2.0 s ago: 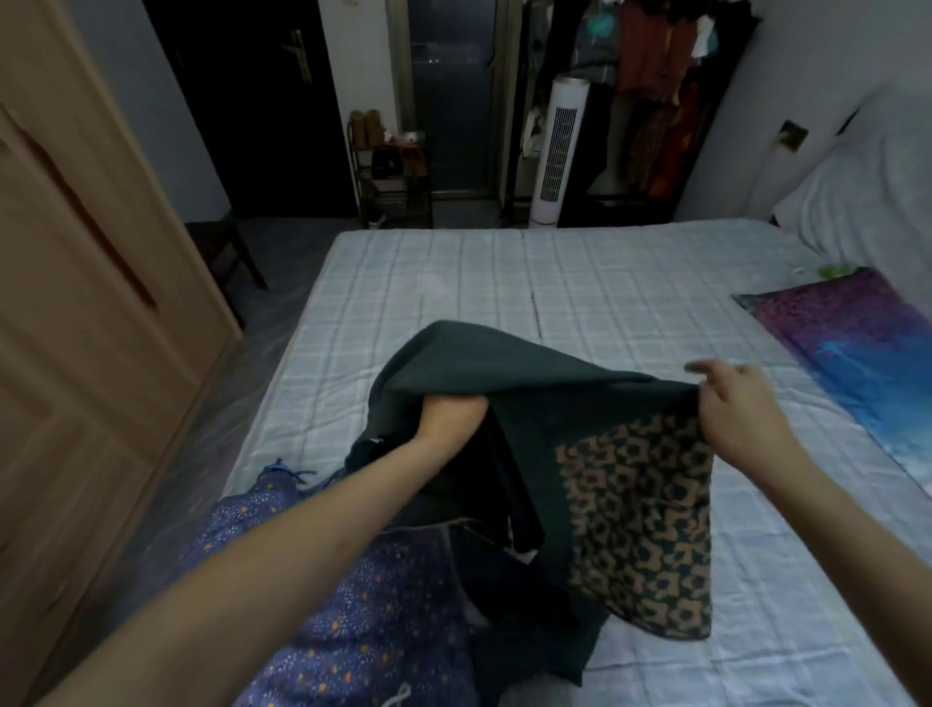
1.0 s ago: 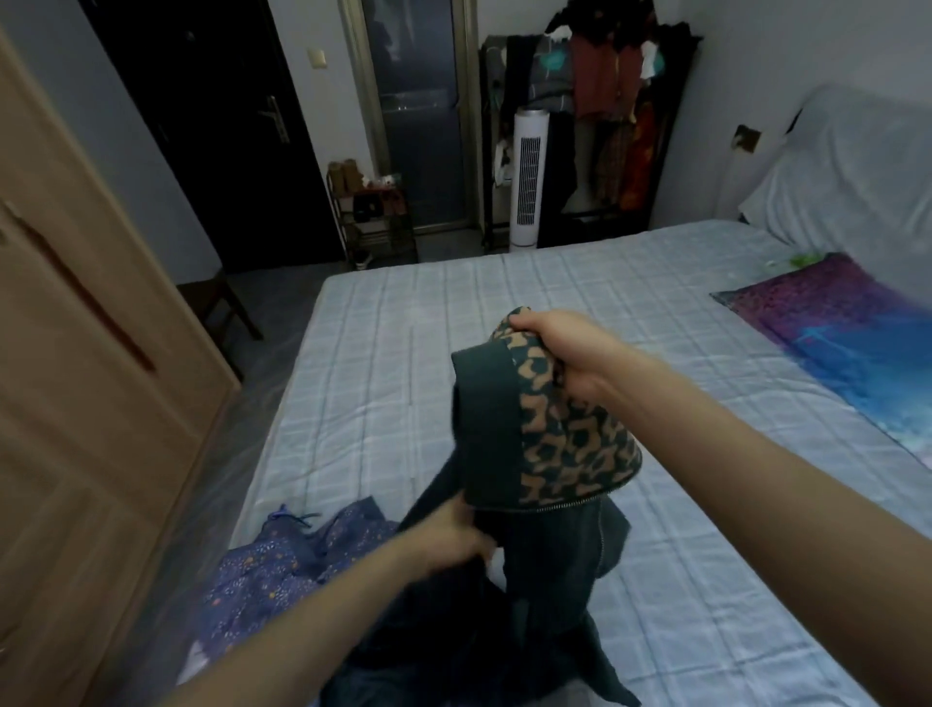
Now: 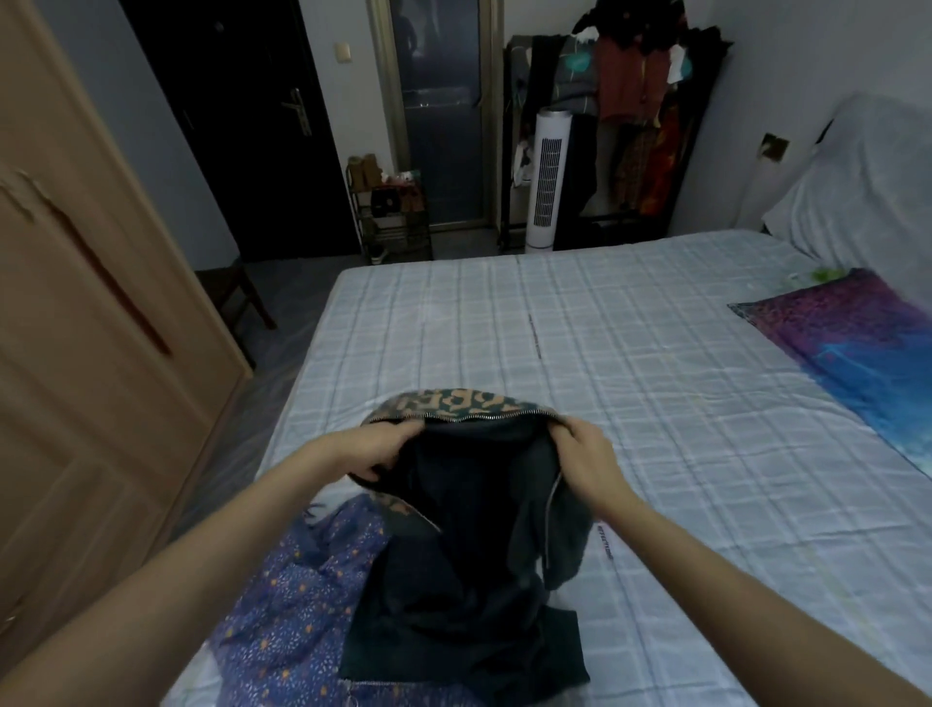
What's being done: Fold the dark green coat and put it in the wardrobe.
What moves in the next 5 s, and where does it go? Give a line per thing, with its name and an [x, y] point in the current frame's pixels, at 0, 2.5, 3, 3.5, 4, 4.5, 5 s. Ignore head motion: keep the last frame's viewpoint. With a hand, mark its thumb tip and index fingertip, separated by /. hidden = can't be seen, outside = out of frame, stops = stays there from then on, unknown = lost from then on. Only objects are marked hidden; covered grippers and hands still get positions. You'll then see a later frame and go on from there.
dark green coat with patterned front: [473, 532] [546, 653] [539, 467] [522, 425] [519, 456] [529, 466] [539, 489]
left hand: [424, 422]/[424, 445] [364, 557]/[338, 574] [444, 411]/[431, 423] [483, 364]/[475, 350] [522, 544]/[530, 538] [567, 550]/[577, 531] [602, 614]/[608, 604]
right hand: [551, 424]/[536, 435] [782, 610]/[738, 605] [642, 408]/[647, 410] [570, 373]/[567, 355] [586, 529]/[573, 502] [667, 568]/[676, 564] [715, 566]/[712, 583]

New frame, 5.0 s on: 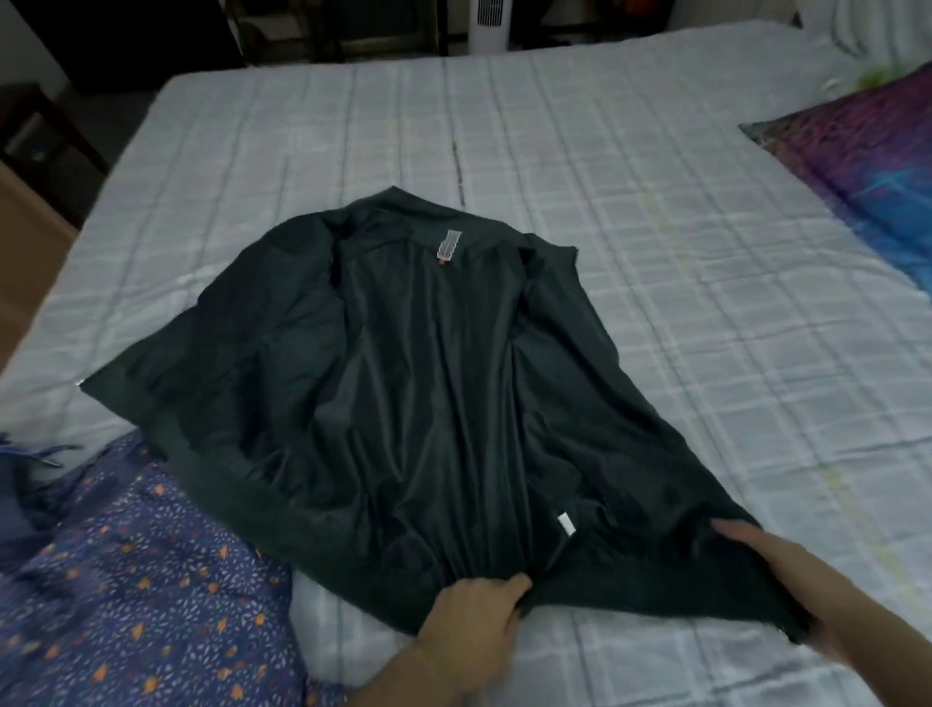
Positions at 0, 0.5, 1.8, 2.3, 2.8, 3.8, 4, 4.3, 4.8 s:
dark green coat with patterned front: [430, 408] [374, 402] [410, 382] [434, 368] [453, 381] [377, 426] [353, 428] [365, 425] [336, 400]
left hand: [516, 605]/[529, 582] [310, 483]/[333, 498] [468, 555]/[469, 508] [531, 305]/[532, 284] [549, 310]/[552, 279] [243, 552]/[274, 505] [140, 458]/[133, 446] [140, 407]/[138, 425] [104, 348]/[122, 330]
right hand: [709, 533]/[699, 553] [317, 598]/[333, 564] [867, 396]/[864, 352] [751, 433]/[765, 415] [784, 412]/[815, 386] outside/[497, 653] [437, 650]/[462, 610] [311, 573]/[326, 503] [324, 478]/[362, 453]

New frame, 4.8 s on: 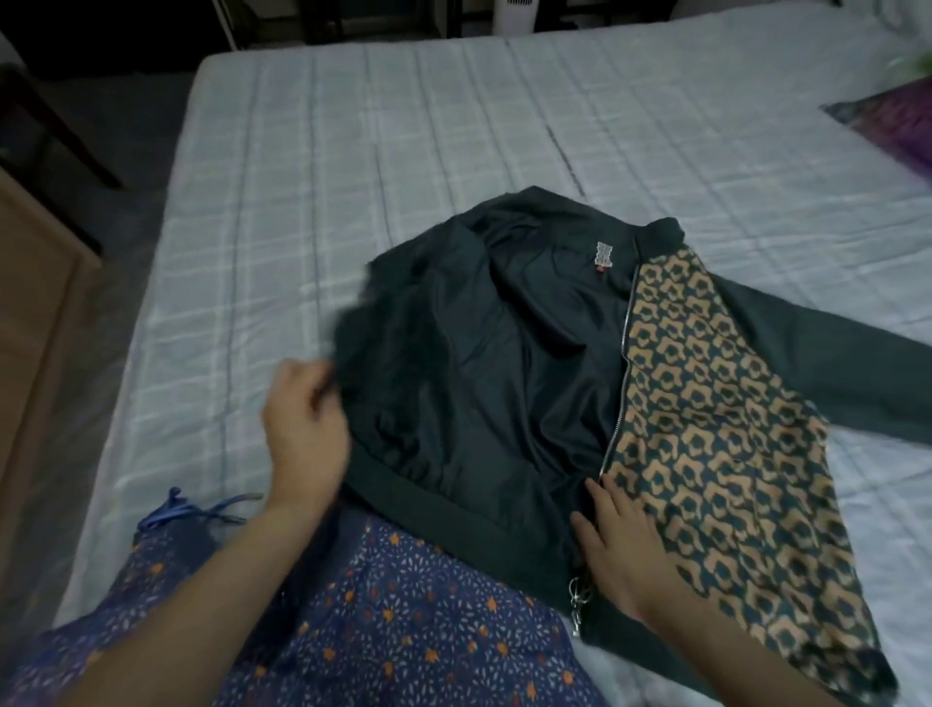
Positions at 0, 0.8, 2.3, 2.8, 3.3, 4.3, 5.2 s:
dark green coat with patterned front: [612, 423] [620, 415] hidden hidden [619, 345] [630, 403] [609, 409]
left hand: [331, 383]/[348, 360] [424, 412]/[404, 397] unknown
right hand: [578, 508]/[591, 474] [565, 404]/[577, 359] unknown

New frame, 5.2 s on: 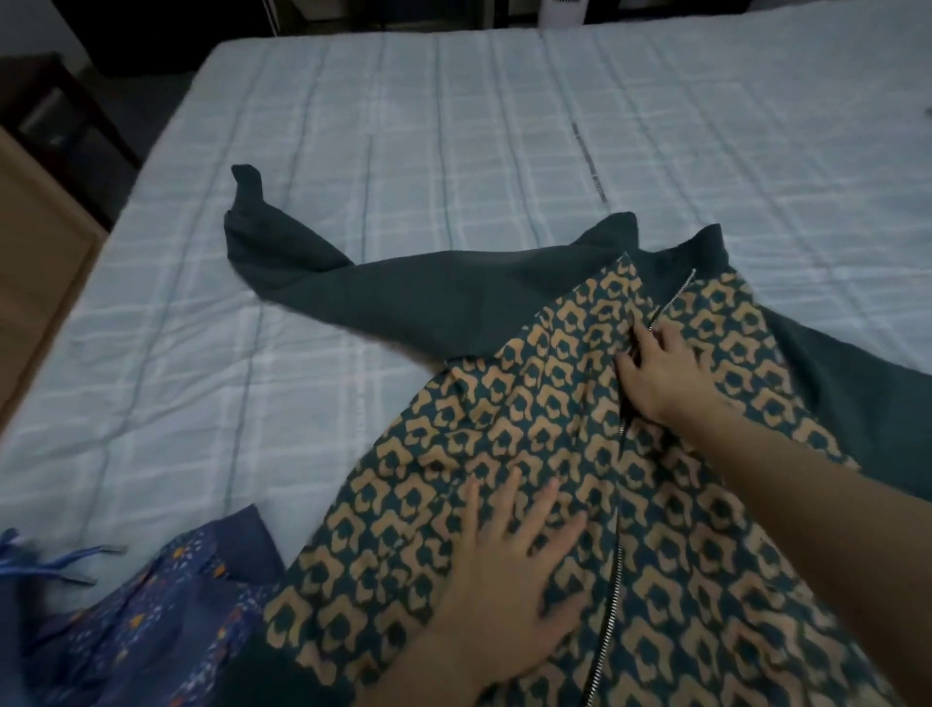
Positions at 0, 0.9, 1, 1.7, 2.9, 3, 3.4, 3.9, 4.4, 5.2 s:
dark green coat with patterned front: [604, 481] [595, 410] [596, 403] [597, 404] [643, 437] [658, 412] [645, 421] [648, 433] [654, 447] [676, 446]
left hand: [586, 590]/[588, 515] [279, 217]/[290, 224] [244, 164]/[257, 172] [283, 213]/[253, 213] [490, 302]/[498, 294] [505, 256]/[510, 262] [520, 260]/[517, 256] [597, 392]/[601, 315] [672, 382]/[684, 336] [883, 501]/[864, 439]
right hand: [618, 348]/[640, 321] [593, 330]/[611, 298] [592, 329]/[611, 296] [593, 331]/[611, 298] [841, 366]/[829, 357] [896, 357]/[889, 333] [898, 418]/[898, 413] [917, 370]/[916, 402] [817, 451]/[804, 413] outside

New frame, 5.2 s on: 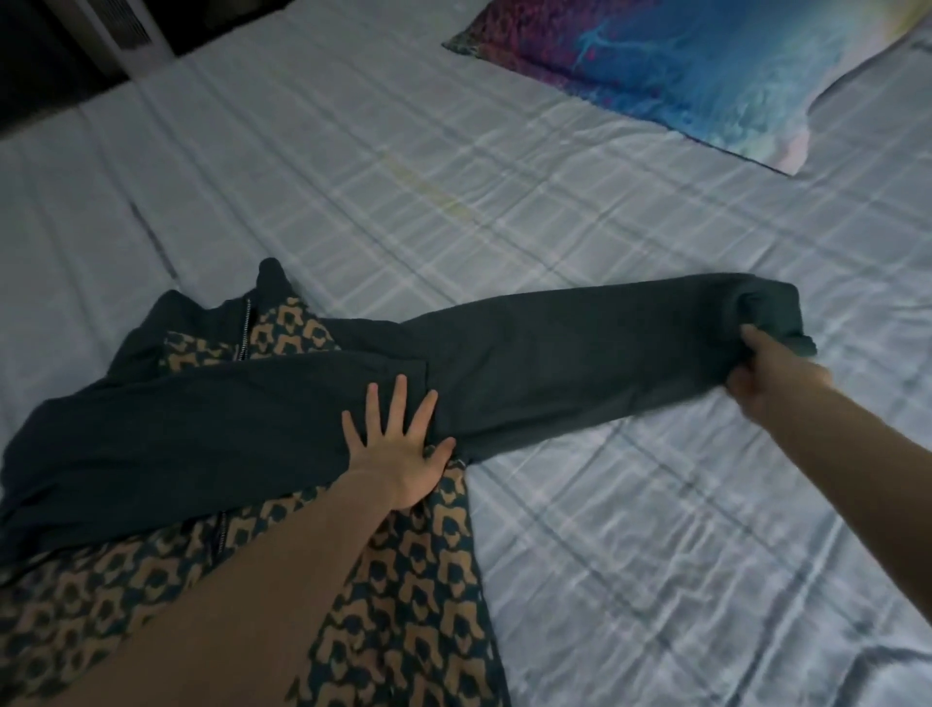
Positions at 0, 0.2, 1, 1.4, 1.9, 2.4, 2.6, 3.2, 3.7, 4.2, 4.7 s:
dark green coat with patterned front: [248, 518] [240, 528] [213, 548] [214, 526] [235, 515] [251, 507] [223, 522] [207, 514] [235, 516] [237, 528] [245, 549]
left hand: [451, 436]/[431, 388] [447, 416]/[432, 388] [46, 453]/[12, 441] [22, 473]/outside [180, 435]/[161, 397] [186, 438]/[168, 401] [178, 438]/[166, 400] [171, 412]/[175, 359] [150, 427]/[173, 377] [157, 455]/[144, 378] [127, 441]/[121, 406]
right hand: [739, 324]/[755, 346] [650, 276]/[661, 273] [306, 476]/[344, 419] [321, 448]/[335, 388] [267, 356]/[298, 346] [212, 311]/[223, 295] [205, 399]/[181, 382] [180, 379]/[203, 372] [287, 398]/[291, 338] [283, 365]/[308, 321] [326, 387]/[338, 357]

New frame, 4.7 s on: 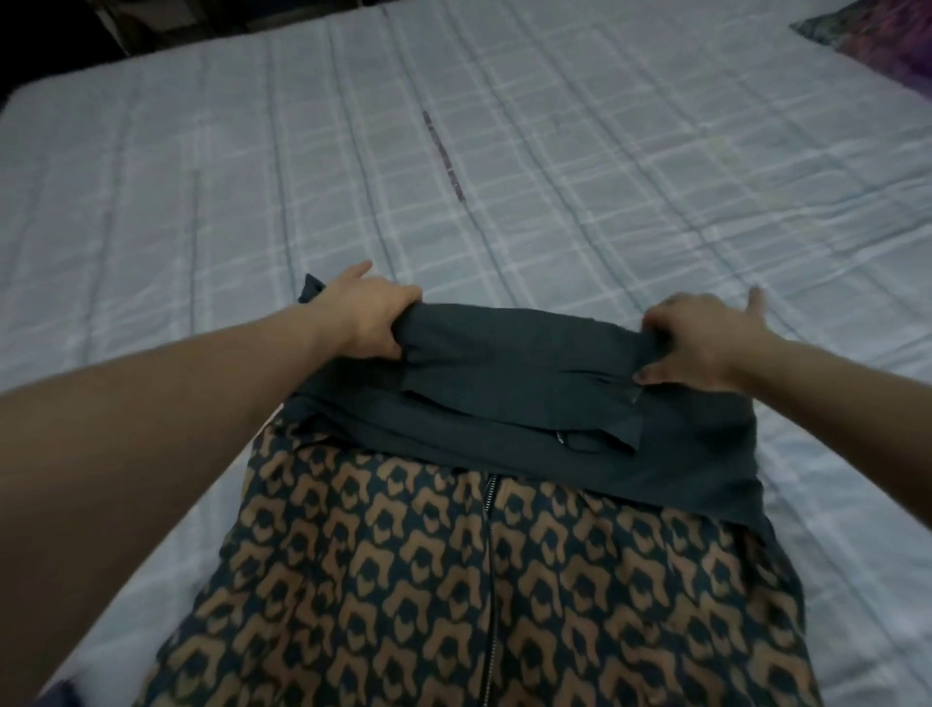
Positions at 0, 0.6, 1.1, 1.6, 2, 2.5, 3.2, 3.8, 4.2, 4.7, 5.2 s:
dark green coat with patterned front: [495, 510] [488, 664] outside outside outside outside outside outside outside outside outside
left hand: [411, 351]/[412, 314] [291, 351]/[335, 338] [237, 692]/[308, 640] [251, 498]/[222, 491] [269, 445]/[266, 455] [420, 582]/[442, 518] [349, 533]/[400, 465] [302, 517]/[336, 500] [227, 586]/[296, 541] outside [175, 600]/[163, 646]
right hand: [630, 374]/[646, 344] [744, 468]/[755, 438] outside [726, 639]/[781, 647] [808, 587]/[842, 604] [642, 630]/[691, 540] [664, 619]/[683, 523] [763, 649]/[728, 597] outside outside outside

